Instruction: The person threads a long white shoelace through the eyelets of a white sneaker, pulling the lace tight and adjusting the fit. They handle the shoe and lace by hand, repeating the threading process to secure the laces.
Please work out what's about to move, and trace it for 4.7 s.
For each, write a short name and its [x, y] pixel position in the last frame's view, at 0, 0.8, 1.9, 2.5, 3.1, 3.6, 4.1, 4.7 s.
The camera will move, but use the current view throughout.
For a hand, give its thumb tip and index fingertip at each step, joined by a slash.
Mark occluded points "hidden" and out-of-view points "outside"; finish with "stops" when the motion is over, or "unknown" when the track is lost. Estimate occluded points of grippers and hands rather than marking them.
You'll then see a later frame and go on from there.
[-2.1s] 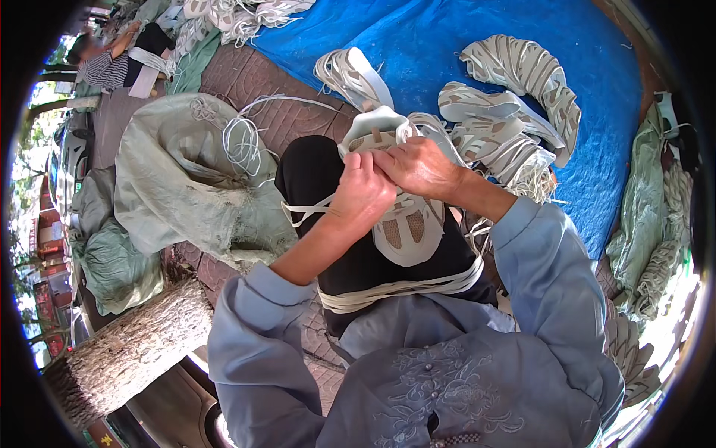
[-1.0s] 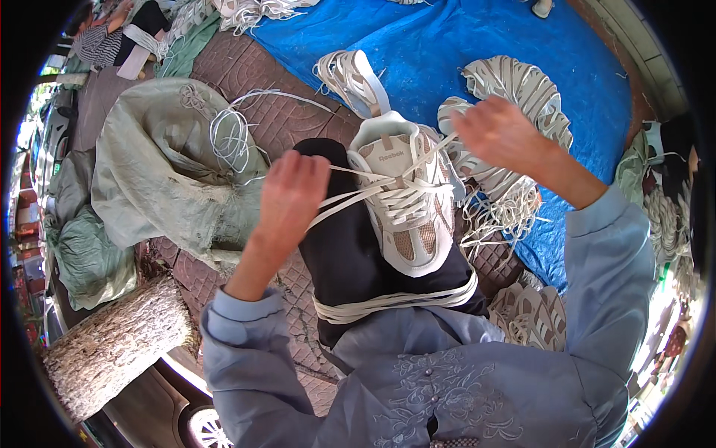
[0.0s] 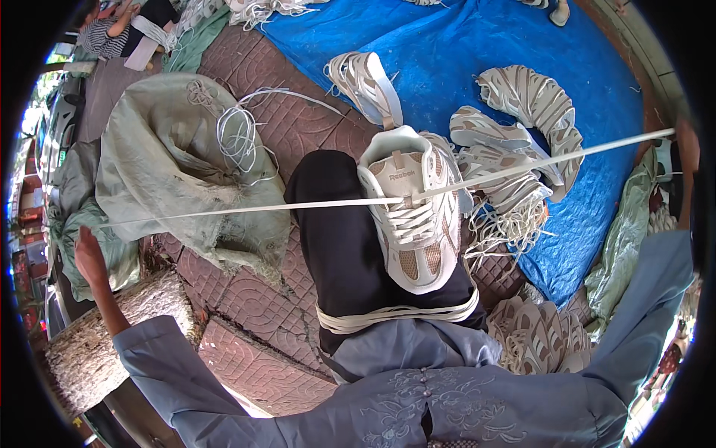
long white shoelace: [408, 205] [407, 208] [406, 216] [406, 222] [415, 219] [410, 217] [411, 216] [414, 213]
left hand: [87, 233]/[87, 233] [357, 211]/[356, 201] [379, 218]/[380, 214] [394, 225]/[393, 220] [401, 220]/[397, 216] [391, 207]/[393, 200] [390, 213]/[390, 207] [397, 204]/[398, 207]
right hand: [673, 121]/[672, 113] [456, 188]/[452, 173] [461, 174]/[459, 166] [408, 207]/[398, 191] [420, 191]/[414, 190] [427, 197]/[422, 197] [433, 198]/[431, 194] [454, 192]/[464, 198]

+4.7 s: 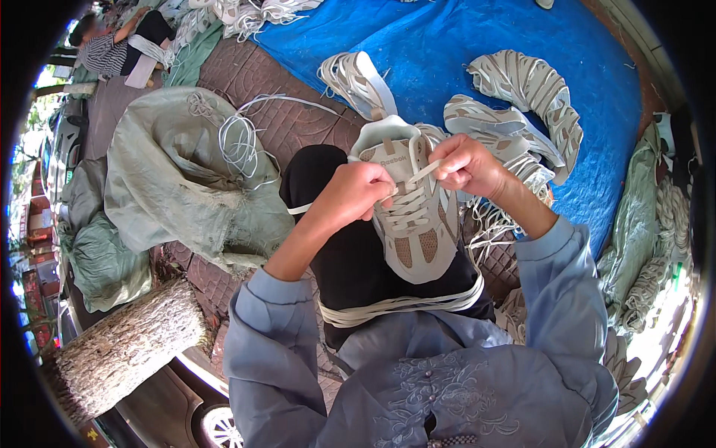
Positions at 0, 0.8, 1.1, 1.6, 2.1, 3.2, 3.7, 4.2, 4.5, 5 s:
white and beige sneaker upper: [407, 202] [406, 200] [406, 197] [405, 198] [409, 199] [400, 200] [391, 202] stops
long white shoelace: [405, 197] [402, 194] [403, 193] [400, 193] [400, 193] [387, 215] [383, 204] [389, 210] [389, 211] [386, 198]
left hand: [388, 190]/[390, 193] [348, 196]/[350, 196] [362, 176]/[366, 163] [115, 215]/[118, 208] [177, 195]/[179, 186] [362, 211]/[361, 208] [364, 192]/[359, 193] [388, 176]/[389, 178] [393, 183]/[396, 183] [355, 176]/[349, 172]
right hand: [443, 173]/[454, 178] [489, 141]/[495, 143] [500, 124]/[489, 119] [655, 126]/[651, 117] [546, 97]/[535, 96] [389, 232]/[392, 229] [419, 191]/[416, 186] [415, 181]/[419, 181] [412, 190]/[414, 186] [411, 190]/[414, 180]

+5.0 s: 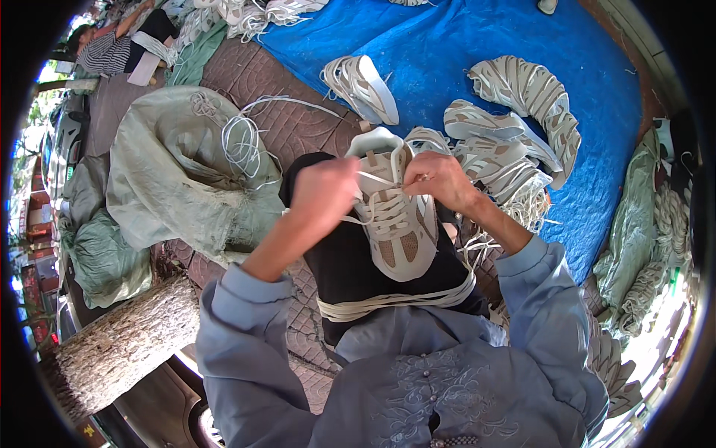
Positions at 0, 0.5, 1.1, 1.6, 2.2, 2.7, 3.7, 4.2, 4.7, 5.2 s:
left hand: [356, 179]/[351, 176] [297, 197]/[305, 188] [164, 215]/[165, 209] [277, 203]/[275, 191] [338, 195]/[339, 196] [284, 204]/[282, 194] [350, 195]/[352, 189] [354, 203]/[354, 197] [365, 199]/[364, 194] [362, 199]/[359, 196]
right hand: [411, 193]/[413, 184] [460, 117]/[434, 133] [603, 84]/[592, 78] [582, 79]/[572, 78] [571, 76]/[561, 73] [578, 87]/[576, 88] [385, 198]/[381, 192] [378, 198]/[376, 200] [382, 202]/[380, 201] [400, 190]/[395, 182]

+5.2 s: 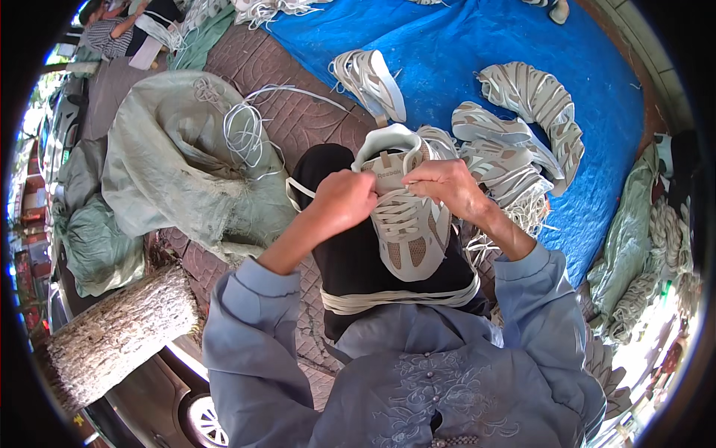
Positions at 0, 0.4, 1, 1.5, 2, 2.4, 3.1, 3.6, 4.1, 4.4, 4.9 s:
left hand: [371, 196]/[368, 193] [379, 185]/[377, 184] [404, 174]/[403, 176] [409, 177]/[411, 179] [406, 182]/[411, 183] [405, 179]/[408, 180] [402, 194]/[407, 184] [398, 181]/[400, 180] [404, 176]/[407, 176] [408, 178]/[413, 178] [336, 160]/[336, 158]
right hand: [413, 190]/[408, 182] [429, 189]/[426, 181] [434, 182]/[436, 181] [428, 187]/[431, 188] [428, 189]/[430, 186] [430, 186]/[425, 181] [417, 193]/[412, 160] [424, 189]/[427, 182] [424, 187]/[428, 185] [426, 184]/[430, 181] [426, 183]/[424, 176]

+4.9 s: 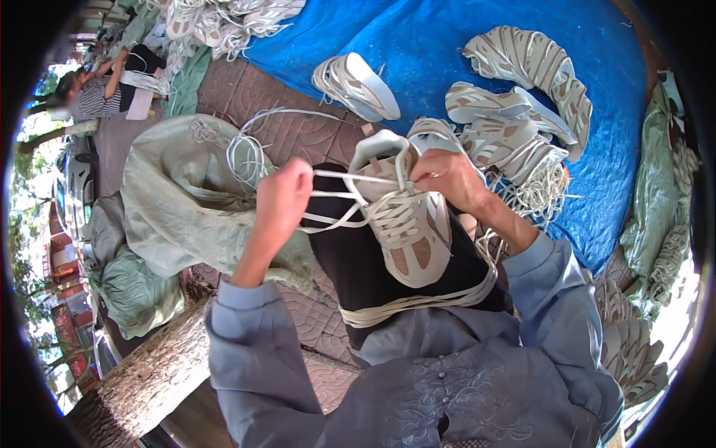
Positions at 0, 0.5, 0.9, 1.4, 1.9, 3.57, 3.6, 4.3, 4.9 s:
left hand: [322, 184]/[323, 182] [326, 188]/[335, 185] [201, 214]/[200, 208] [212, 207]/[211, 199] [317, 185]/[320, 185] [357, 199]/[358, 190] [360, 199]/[359, 189] [356, 196]/[352, 199] [353, 187]/[354, 180]
right hand: [420, 186]/[416, 179] [374, 201]/[376, 204] [512, 72]/[503, 81] [575, 55]/[572, 62] [383, 204]/[384, 197] [445, 170]/[436, 172] [445, 171]/[436, 172] [410, 172]/[408, 174] [418, 176]/[417, 171]

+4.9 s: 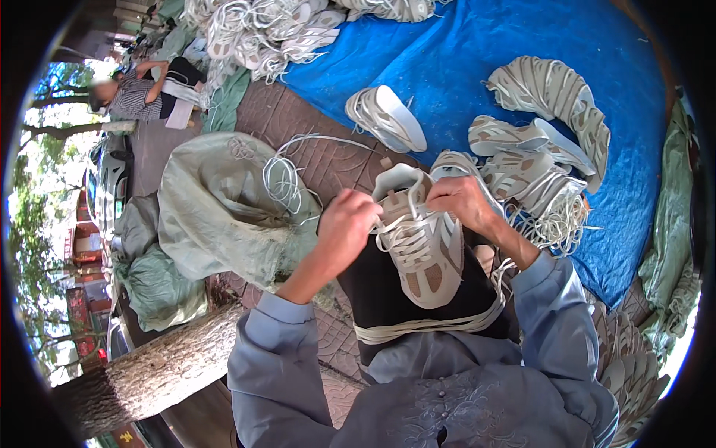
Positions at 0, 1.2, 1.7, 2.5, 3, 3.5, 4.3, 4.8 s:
white and beige sneaker upper: [417, 236] [421, 239] [420, 239] [422, 234] [390, 241] [379, 236] [364, 266] [376, 276]
long white shoelace: [406, 236] [407, 240] [410, 243] [403, 229] [372, 262] [363, 260] hidden hidden
white and beige sneaker upper: [461, 172] [461, 172] [461, 172] [461, 172] [461, 172] [461, 184] [425, 259] [440, 255]
left hand: [374, 216]/[375, 209] [386, 215]/[386, 214] [408, 213]/[412, 213] [310, 140]/[309, 135] [358, 226]/[362, 218] [342, 220]/[349, 216] [316, 226]/[332, 221] [335, 261]/[355, 253]
right hand: [433, 208]/[433, 204] [430, 215]/[432, 212] [429, 215]/[432, 213] [455, 217]/[450, 208] [433, 204]/[430, 196] [485, 169]/[483, 166] [439, 263]/[428, 246] [441, 257]/[436, 235]

